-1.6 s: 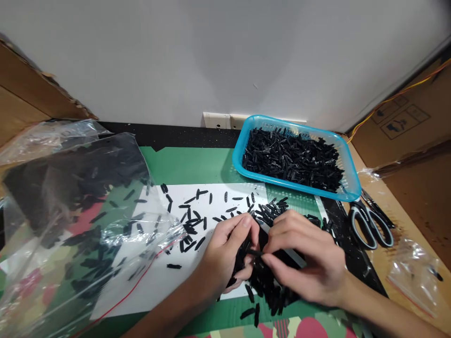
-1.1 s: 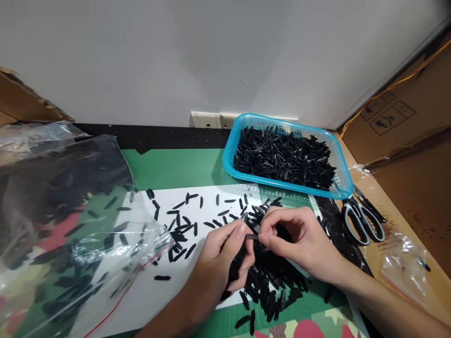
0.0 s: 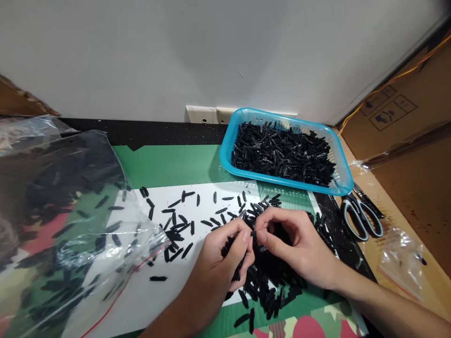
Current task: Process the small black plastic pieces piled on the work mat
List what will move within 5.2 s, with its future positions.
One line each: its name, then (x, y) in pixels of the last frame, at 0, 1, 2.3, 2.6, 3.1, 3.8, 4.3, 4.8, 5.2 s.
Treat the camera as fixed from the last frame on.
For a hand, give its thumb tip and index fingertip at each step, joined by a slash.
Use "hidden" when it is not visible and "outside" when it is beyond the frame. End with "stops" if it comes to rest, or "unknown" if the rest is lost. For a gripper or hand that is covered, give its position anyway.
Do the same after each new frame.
bunch of small black plastic pieces: (235, 261) (233, 256) (233, 256) (233, 256) (230, 254) (231, 258) (232, 258) (230, 258) (223, 256)
small black plastic piece: (254, 234) (256, 236) (257, 238) (258, 238) (255, 230) (254, 230) (253, 230) (262, 224) hidden
left hand: (253, 226)/(247, 254) (255, 228)/(248, 258) (255, 230)/(248, 261) (256, 230)/(250, 259) (251, 226)/(247, 250) (250, 225)/(245, 252) (249, 223)/(246, 252) (240, 217)/(240, 243) (231, 210)/(235, 233)
right hand: (256, 233)/(258, 241) (258, 235)/(257, 246) (261, 238)/(260, 248) (260, 237)/(259, 247) (258, 231)/(256, 233) (257, 231)/(258, 236) (258, 230)/(258, 237) (269, 218)/(270, 233) (261, 248)/(251, 239)

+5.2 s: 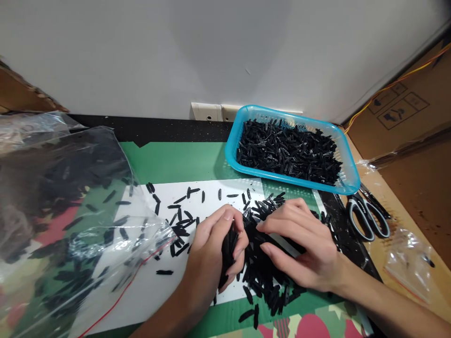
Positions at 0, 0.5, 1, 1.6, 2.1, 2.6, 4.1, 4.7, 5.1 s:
bunch of small black plastic pieces: (228, 251) (242, 263) (238, 258) (232, 249) (236, 248) (237, 249) (238, 256) (239, 249) (239, 250)
small black plastic piece: hidden hidden (256, 242) (258, 226) (260, 228) (265, 228) (260, 224) (260, 227) (263, 229)
left hand: (237, 206)/(240, 229) (251, 219)/(252, 232) (249, 212)/(249, 235) (254, 217)/(248, 239) (259, 223)/(255, 244) (261, 228)/(256, 248) (247, 216)/(251, 240) (260, 229)/(254, 259) (259, 225)/(254, 256)
right hand: (266, 244)/(257, 235) (252, 259)/(247, 238) (268, 242)/(259, 240) (265, 232)/(259, 229) (262, 230)/(262, 240) (268, 226)/(267, 240) (269, 225)/(264, 228) (264, 227)/(263, 236) (263, 233)/(262, 234)

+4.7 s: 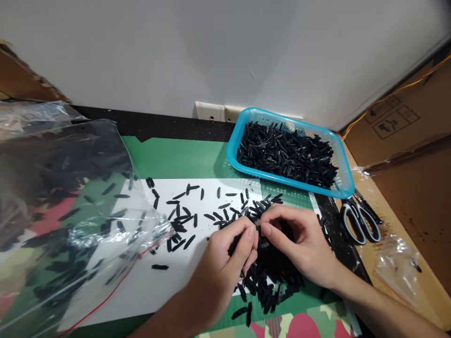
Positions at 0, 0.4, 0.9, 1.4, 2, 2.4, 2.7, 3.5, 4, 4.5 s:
bunch of small black plastic pieces: (236, 246) (235, 247) (232, 244) (227, 253) (219, 238) (231, 254) (245, 266) (235, 262) (222, 244) (212, 247)
left hand: (257, 227)/(250, 257) (256, 223)/(250, 253) (259, 226)/(246, 250) (249, 216)/(243, 224) (238, 207)/(233, 226) (243, 217)/(247, 226) (295, 295)/(275, 265) (258, 224)/(252, 248) (236, 203)/(234, 229) (228, 200)/(228, 223)
right hand: (261, 225)/(260, 234) (260, 231)/(259, 232) (260, 224)/(260, 231) (259, 221)/(253, 224) (294, 198)/(291, 197) (284, 208)/(276, 196) (255, 256)/(243, 252) (263, 230)/(268, 230) (256, 243)/(255, 244) (230, 321)/(228, 320)

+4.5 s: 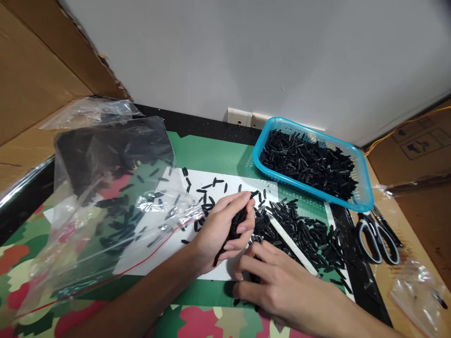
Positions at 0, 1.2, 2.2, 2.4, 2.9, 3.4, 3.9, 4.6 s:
bunch of small black plastic pieces: (235, 228) (250, 241) stops
left hand: (252, 191)/(250, 210) (274, 211)/(265, 233) (277, 216)/(261, 240) (279, 219)/(259, 239) (276, 213)/(257, 237) (270, 208)/(256, 233) (273, 208)/(260, 233) (272, 208)/(261, 232)
right hand: (242, 295)/(240, 295) (276, 222)/(276, 219) (273, 227)/(274, 230) (274, 223)/(274, 231) (273, 225)/(272, 228) (276, 218)/(270, 221) (276, 218)/(271, 219) (276, 216)/(272, 226)

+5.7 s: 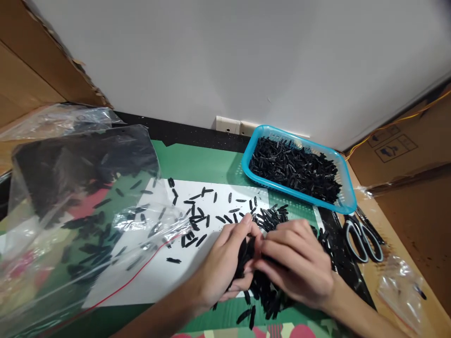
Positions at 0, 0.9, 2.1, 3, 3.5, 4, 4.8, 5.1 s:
bunch of small black plastic pieces: (245, 255) (248, 261) (243, 261) (239, 246) (237, 242) (240, 250) (242, 256) (242, 256)
left hand: (257, 212)/(258, 243) (268, 223)/(256, 249) (262, 222)/(259, 253) (262, 230)/(255, 255) (263, 224)/(253, 247) (258, 220)/(252, 248) (259, 220)/(251, 250) (262, 222)/(248, 251)
right hand: (261, 257)/(258, 250) (256, 265)/(266, 277) (271, 236)/(267, 235) (260, 243)/(265, 239) (269, 225)/(263, 225) (265, 230)/(261, 230) (266, 228)/(265, 240) (267, 227)/(262, 236)

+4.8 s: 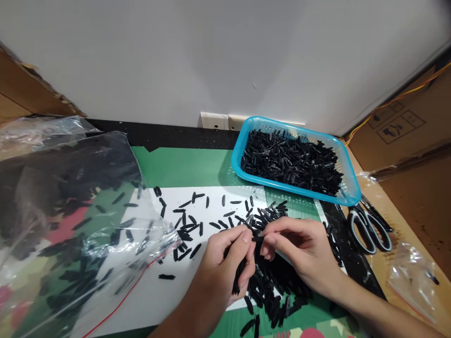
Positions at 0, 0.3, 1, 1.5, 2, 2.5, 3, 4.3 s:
bunch of small black plastic pieces: (237, 269) (238, 269) (212, 257) (221, 263) (222, 268) (220, 266) (236, 263) (238, 256)
small black plastic piece: hidden hidden hidden hidden hidden (243, 235) (257, 243) (264, 240)
left hand: (255, 226)/(248, 261) (258, 228)/(245, 262) (227, 214)/(225, 232) (232, 219)/(231, 237) (241, 222)/(237, 246) (240, 224)/(236, 246) (260, 229)/(246, 253) (262, 235)/(256, 266)
right hand: (262, 236)/(262, 248) (264, 234)/(260, 243) (265, 249)/(250, 241) (231, 337)/(215, 326) (249, 317)/(224, 318) (286, 275)/(251, 244) (262, 247)/(261, 240) (263, 235)/(260, 247)

